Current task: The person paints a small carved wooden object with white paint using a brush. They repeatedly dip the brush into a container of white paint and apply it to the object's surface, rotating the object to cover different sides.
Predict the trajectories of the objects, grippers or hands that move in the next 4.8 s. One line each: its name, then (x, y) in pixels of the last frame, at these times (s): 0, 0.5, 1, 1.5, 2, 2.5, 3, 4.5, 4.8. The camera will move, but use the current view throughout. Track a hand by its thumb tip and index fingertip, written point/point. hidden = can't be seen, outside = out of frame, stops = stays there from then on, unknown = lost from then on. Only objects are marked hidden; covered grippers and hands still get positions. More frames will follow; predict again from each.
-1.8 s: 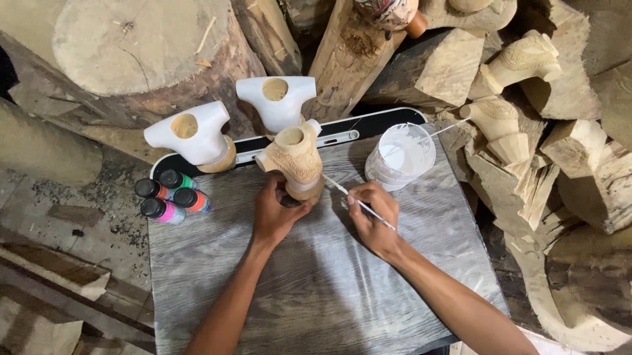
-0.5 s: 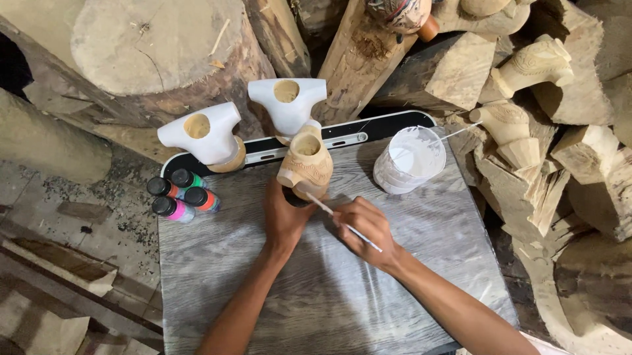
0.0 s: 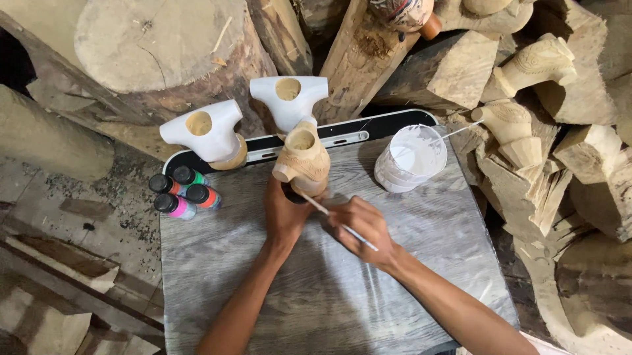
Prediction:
thin white paintbrush: (336, 219) (363, 203) (362, 205) (361, 204) (334, 221) (353, 212) (335, 224) (349, 220) (336, 216)
left hand: (327, 195)/(290, 164) (328, 192)/(293, 164) (326, 192)/(289, 161) (325, 191)/(291, 158) (325, 195)/(302, 169) (327, 194)/(290, 165) stops
right hand: (330, 225)/(329, 225) (353, 198)/(359, 206) (353, 201)/(358, 208) (353, 200)/(356, 205) (322, 221)/(322, 220) (346, 210)/(349, 215) (325, 226)/(325, 225) (336, 219)/(339, 221) (326, 218)/(326, 216)

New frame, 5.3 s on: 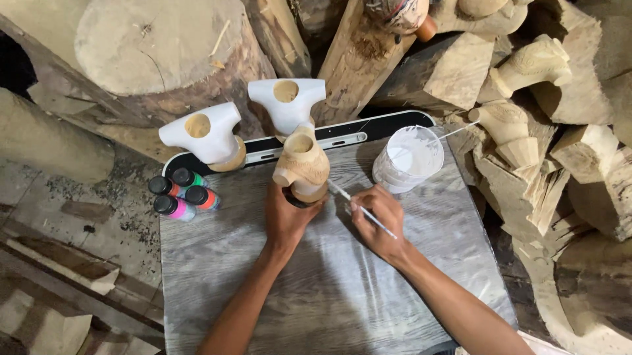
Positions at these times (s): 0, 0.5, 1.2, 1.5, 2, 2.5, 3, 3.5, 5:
carved wooden torso figure: (302, 164) (299, 161) (299, 164) (300, 163) (301, 164) (301, 163) (308, 165) (308, 175) (296, 165)
thin white paintbrush: (361, 209) (346, 217) (346, 218) (358, 212) (361, 212) (351, 217) (381, 220) (378, 210) (371, 213)
left hand: (327, 198)/(290, 168) (328, 196)/(290, 167) (323, 196)/(288, 164) (324, 196)/(288, 165) (328, 197)/(289, 165) (325, 197)/(288, 166) (328, 207)/(302, 179) (322, 222)/(316, 194) (317, 213)/(311, 185)
right hand: (352, 203)/(357, 209) (337, 217)/(337, 221) (338, 218)/(340, 222) (347, 207)/(354, 214) (352, 208)/(355, 212) (343, 217)/(344, 218) (369, 213)/(372, 213) (370, 207)/(371, 206) (361, 210)/(362, 212)

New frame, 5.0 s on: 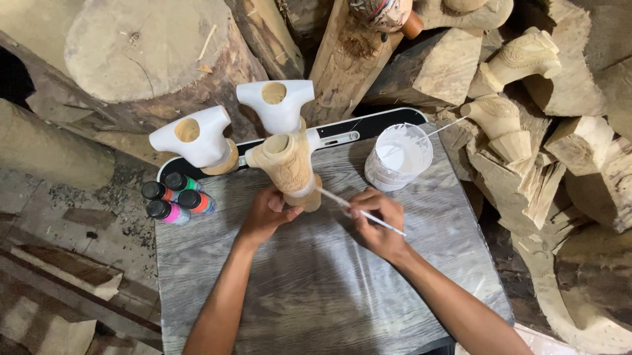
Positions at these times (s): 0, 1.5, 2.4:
carved wooden torso figure: (287, 166) (301, 168) (293, 163)
left hand: (309, 213)/(303, 185) (301, 211)/(295, 181) (298, 205)/(290, 175)
right hand: (351, 209)/(352, 211) (366, 203)/(366, 202) (354, 203)/(351, 200)

